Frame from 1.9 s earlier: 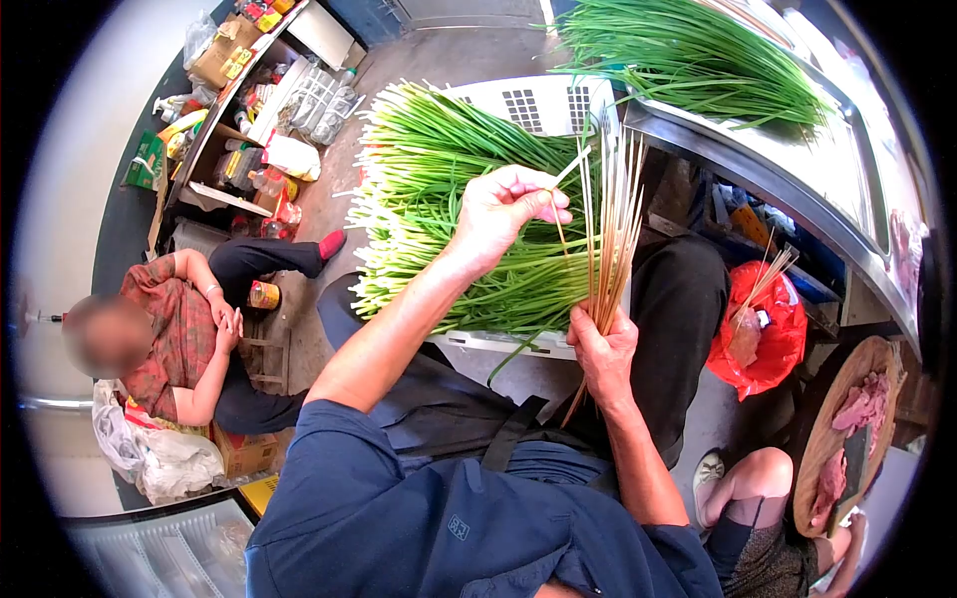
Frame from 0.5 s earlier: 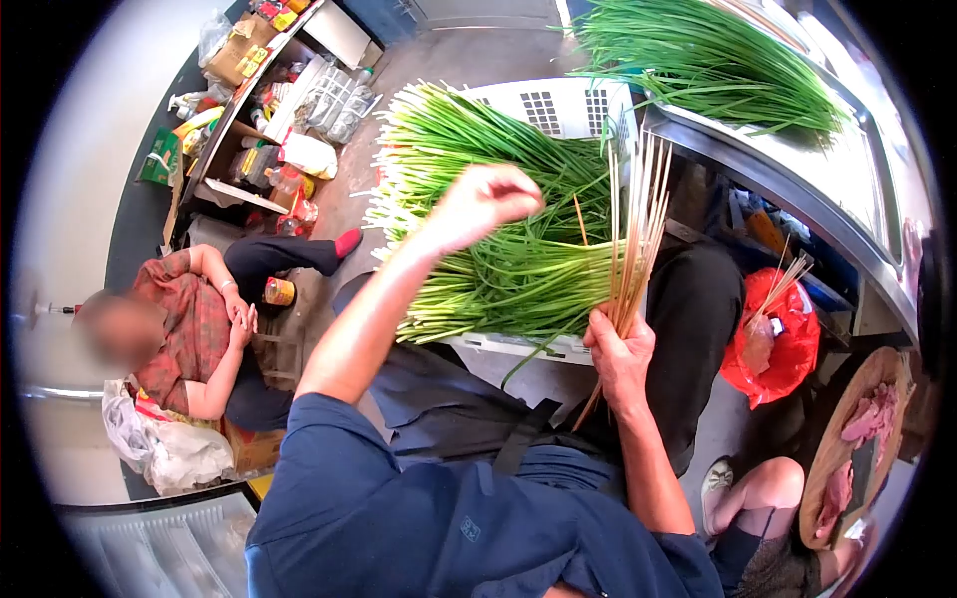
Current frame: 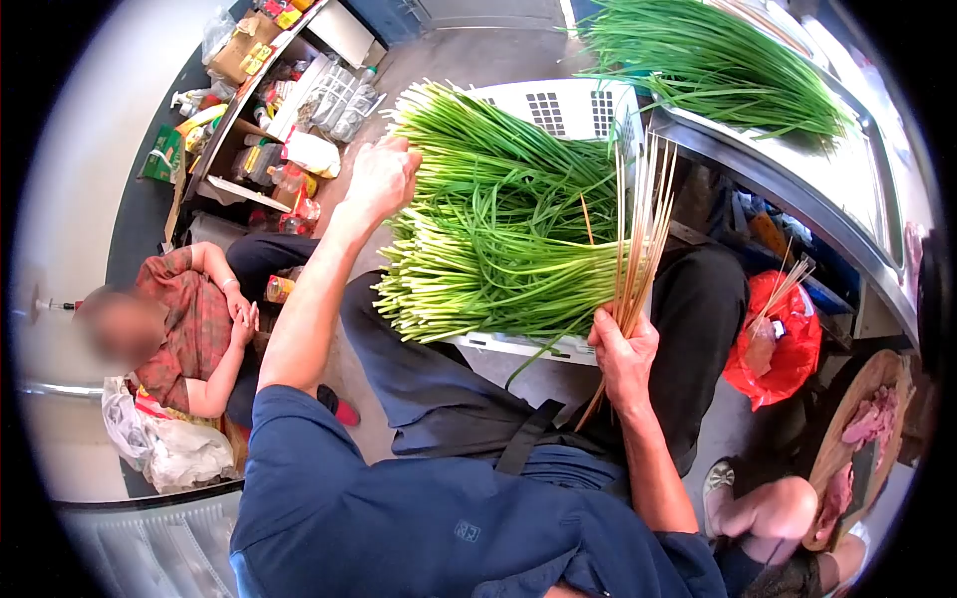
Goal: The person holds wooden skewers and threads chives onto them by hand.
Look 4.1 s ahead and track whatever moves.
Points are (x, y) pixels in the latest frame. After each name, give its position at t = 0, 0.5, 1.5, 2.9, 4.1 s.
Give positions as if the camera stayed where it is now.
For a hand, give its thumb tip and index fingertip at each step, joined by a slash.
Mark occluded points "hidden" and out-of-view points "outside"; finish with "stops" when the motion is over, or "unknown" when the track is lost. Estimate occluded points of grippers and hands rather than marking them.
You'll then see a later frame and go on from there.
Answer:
single chive stalk: hidden (428, 131) (558, 195) (559, 216) hidden
left hand: (413, 171)/(408, 171) (413, 121)/(413, 125) (561, 197)/(566, 185) (566, 196)/(573, 200) (427, 175)/(426, 171)

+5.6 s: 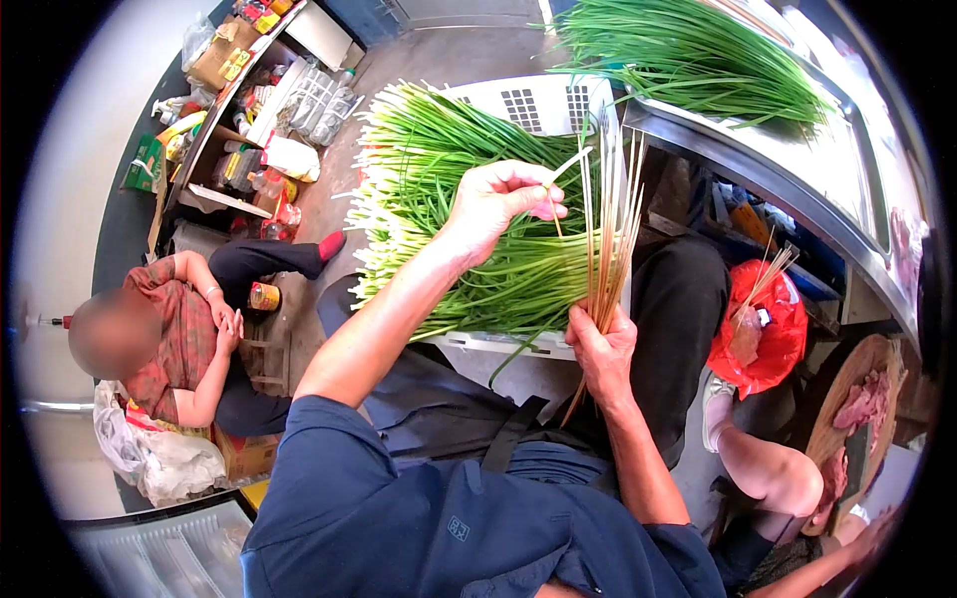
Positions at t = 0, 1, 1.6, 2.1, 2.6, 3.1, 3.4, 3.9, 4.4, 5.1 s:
single chive stalk: (544, 185) (542, 241) hidden hidden hidden hidden hidden hidden hidden hidden
single chive stalk: hidden hidden hidden (440, 102) (446, 68) (470, 154) (530, 168) (534, 183) (533, 186) hidden
left hand: (543, 192)/(552, 182) (559, 245)/(558, 243) (438, 116)/(443, 109) (410, 102)/(410, 102) (403, 52)/(399, 54) (491, 119)/(495, 114) (535, 165)/(539, 159) (545, 167)/(547, 161) (542, 168)/(546, 168) (538, 193)/(545, 190)

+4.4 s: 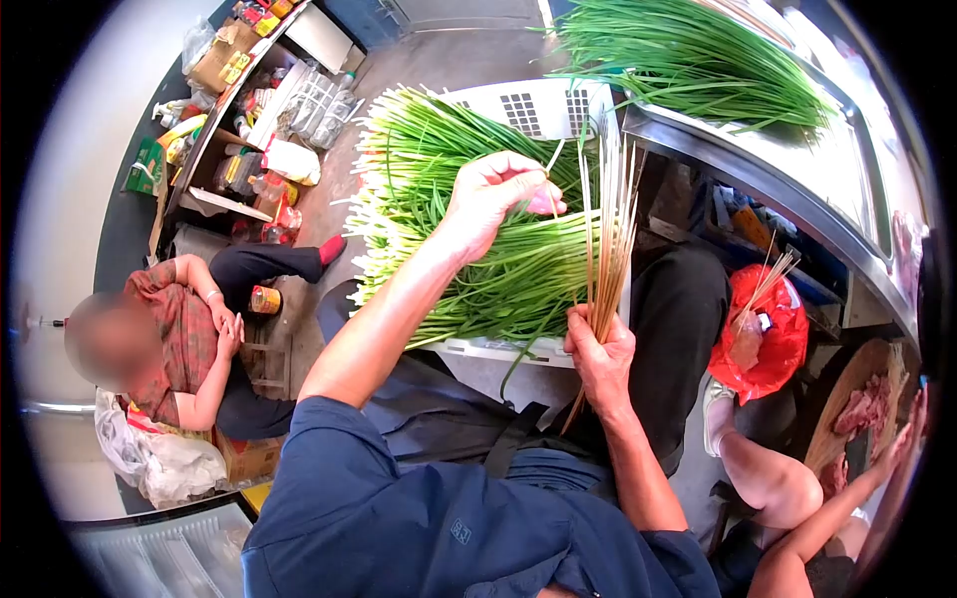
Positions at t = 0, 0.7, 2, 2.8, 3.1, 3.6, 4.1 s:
single chive stalk: hidden hidden hidden (420, 119) (409, 84) (496, 161) (538, 184)
left hand: (539, 176)/(543, 175) (536, 201)/(543, 198) (449, 124)/(448, 122) (396, 114)/(402, 102) (363, 58)/(374, 50) (511, 152)/(519, 135) (545, 184)/(550, 169)

